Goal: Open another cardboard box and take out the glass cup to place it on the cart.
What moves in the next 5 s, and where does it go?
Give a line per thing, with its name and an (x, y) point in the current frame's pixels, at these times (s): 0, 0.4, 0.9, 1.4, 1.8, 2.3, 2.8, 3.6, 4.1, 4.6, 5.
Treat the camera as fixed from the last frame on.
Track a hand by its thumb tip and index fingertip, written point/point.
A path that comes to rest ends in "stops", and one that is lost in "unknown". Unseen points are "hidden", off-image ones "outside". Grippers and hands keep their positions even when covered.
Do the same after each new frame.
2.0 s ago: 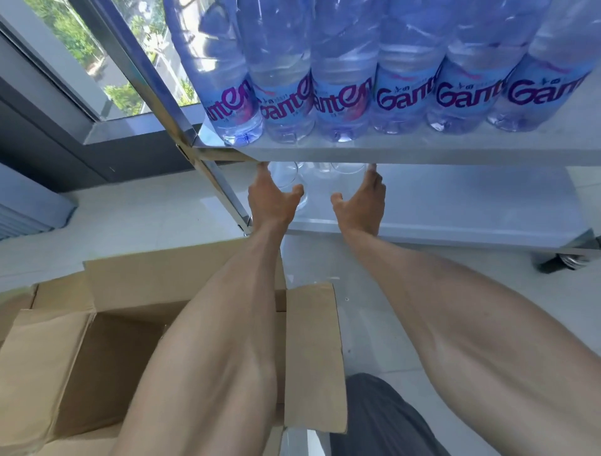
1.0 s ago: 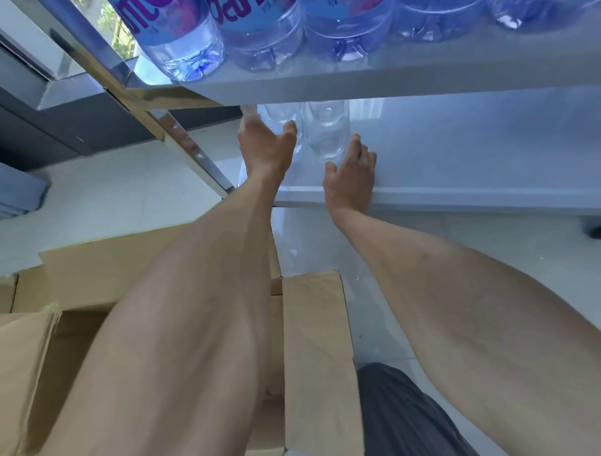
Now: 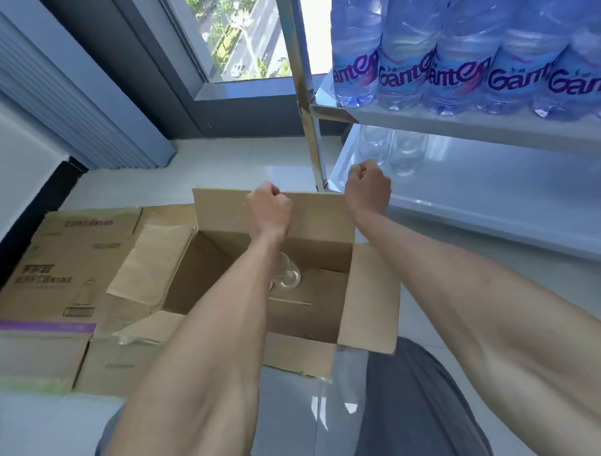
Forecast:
clear glass cup: hidden hidden (239, 310) (227, 294) (186, 237) (192, 276) (280, 315) (306, 321) (313, 311) (331, 287) (324, 220)
clear glass cup: (286, 273) (286, 273) (278, 268) (278, 269) (263, 213) (346, 217) (505, 271) (472, 300) (461, 320) (466, 306) (449, 255)
left hand: (274, 199)/(281, 197) (243, 292)/(221, 288) (240, 303)/(216, 291) (235, 287)/(213, 278) (168, 229)/(166, 223) (132, 241)/(213, 223) (194, 251)/(322, 236) (267, 291)/(342, 297) (287, 297)/(331, 287) (323, 281)/(333, 261) (339, 221)/(321, 211)
right hand: (363, 168)/(357, 179) (266, 240)/(271, 241) (277, 287)/(288, 264) (263, 274)/(287, 256) (243, 204)/(275, 189) (344, 178)/(341, 175) (593, 199)/(447, 244) (540, 230)/(430, 245) (492, 275)/(417, 279) (450, 280)/(453, 282) (440, 231)/(442, 251)

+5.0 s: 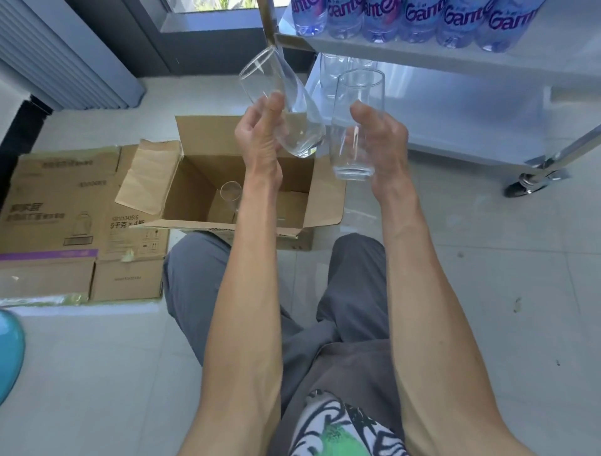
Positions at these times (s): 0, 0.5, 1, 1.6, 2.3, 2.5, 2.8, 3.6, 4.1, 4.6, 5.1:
clear glass cup: (283, 102) (297, 105) (336, 93) (318, 84) stops
clear glass cup: (357, 124) (371, 128) (384, 114) (362, 92) (354, 90) (353, 89) stops
clear glass cup: (233, 196) (233, 196) (233, 196) (233, 196) (233, 196) (233, 196) (233, 196) (233, 196) (233, 196) (242, 193) (241, 183)
left hand: (289, 92)/(282, 105) (312, 99)/(289, 111) (347, 88)/(326, 99) (332, 78)/(304, 76) (332, 85)/(311, 86) (333, 85)/(309, 87) (332, 87)/(313, 86) (317, 80)/(304, 73) (216, 158)/(211, 158) (245, 194)/(235, 187) (234, 171)/(224, 184)
right hand: (349, 106)/(356, 126) (351, 115)/(386, 115) (368, 110)/(403, 110) (346, 93)/(377, 91) (338, 91)/(367, 86) (337, 92)/(366, 87) (335, 93)/(366, 85) (341, 111)/(356, 97) (270, 128)/(266, 122) (273, 208)/(279, 195) (240, 200)/(248, 171)

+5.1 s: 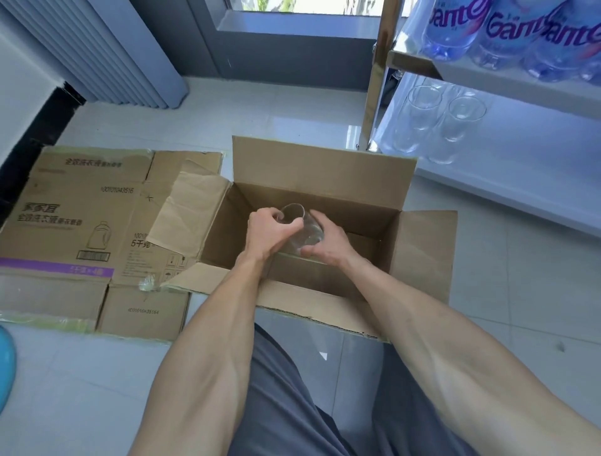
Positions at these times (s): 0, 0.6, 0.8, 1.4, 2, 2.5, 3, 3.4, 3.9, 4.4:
clear glass cup: (301, 228) (380, 174) (456, 159) (590, 220) outside outside outside (597, 239) (526, 147) (499, 141)
left hand: (301, 218)/(283, 229) (321, 190)/(337, 218) (374, 184)/(404, 222) (512, 223)/(532, 250) outside/(594, 280) (562, 289)/(543, 279) (596, 319)/(589, 305) (492, 209)/(482, 204) (467, 150)/(418, 139) (451, 150)/(411, 132)
right hand: (299, 252)/(311, 213) (400, 156)/(371, 158) (490, 125)/(449, 139) outside outside outside outside (558, 244)/outside (501, 152)/(552, 137) (477, 146)/(521, 133)

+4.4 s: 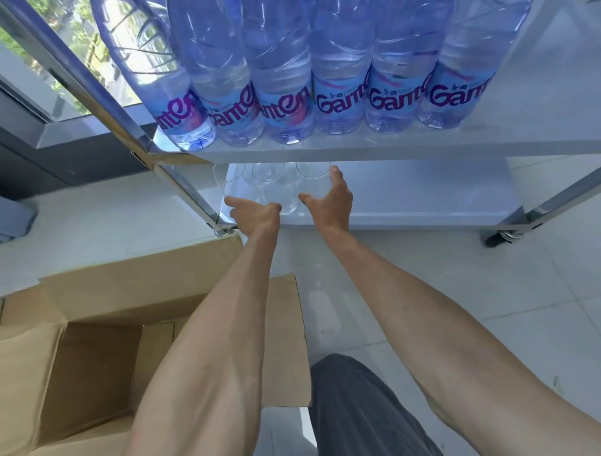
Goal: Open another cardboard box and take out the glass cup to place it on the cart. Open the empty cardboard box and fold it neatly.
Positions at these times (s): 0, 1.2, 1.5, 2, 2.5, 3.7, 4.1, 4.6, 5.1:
left hand: (278, 206)/(236, 200) (191, 301)/(195, 293) (189, 389)/(187, 388) outside outside/(6, 416) outside outside outside outside
right hand: (298, 194)/(332, 169) (246, 276)/(258, 250) (250, 361)/(244, 327) (91, 393)/(105, 355) (113, 397)/(126, 378) outside outside outside outside

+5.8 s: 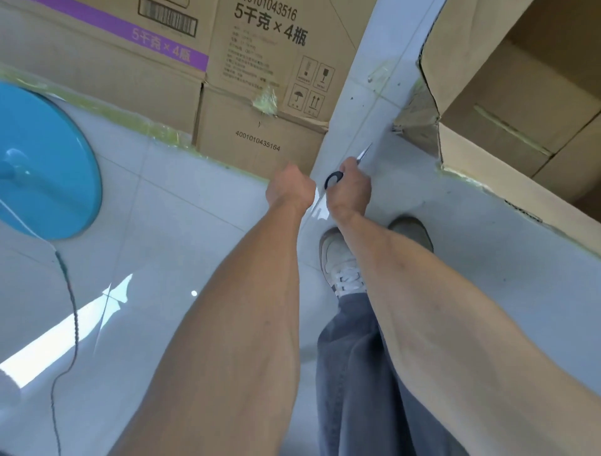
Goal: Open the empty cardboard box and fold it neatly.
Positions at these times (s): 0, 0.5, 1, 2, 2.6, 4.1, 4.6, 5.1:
CLEAR cardboard box: (516, 113) (516, 113) (516, 113) (516, 113) (516, 113) (419, 78) (414, 79) (417, 95)
black-handled scissors: (345, 171) (342, 163) (576, 69) outside (570, 271) (568, 174) outside outside
left hand: (297, 181)/(299, 184) (311, 194)/(318, 196) (484, 90)/(490, 96) (528, 115)/(466, 131) (397, 174)/(373, 191) (324, 61)/(283, 35) (234, 5)/(247, 75) (272, 95)/(285, 108)
right hand: (342, 181)/(343, 172) (362, 182)/(354, 168) outside outside outside/(583, 241) outside outside outside

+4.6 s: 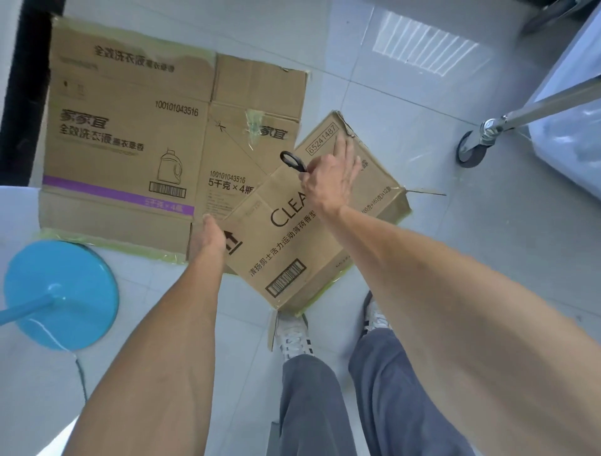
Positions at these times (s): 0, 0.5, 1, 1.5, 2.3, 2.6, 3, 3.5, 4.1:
CLEAR cardboard box: (310, 216) (312, 224) (307, 200) (318, 187) (329, 191) (332, 217) (335, 221) (333, 226) (334, 251)
black-handled scissors: (310, 171) (298, 144) (356, 125) (367, 201) (253, 219) (263, 223) (273, 243) (270, 266) (291, 276)
left hand: (206, 216)/(216, 236) (229, 248)/(237, 251) (218, 240)/(223, 249) (248, 261)/(238, 263) (246, 245)/(241, 243) (255, 267)/(265, 272) (270, 276)/(271, 275) (268, 279)/(276, 278) (269, 275)/(262, 259)
right hand: (306, 174)/(308, 174) (300, 151)/(300, 154) (355, 130)/(356, 136) (380, 196)/(370, 196) (263, 213)/(258, 220) (266, 214)/(266, 221) (278, 239)/(276, 243) (272, 265)/(267, 261) (282, 277)/(289, 274)

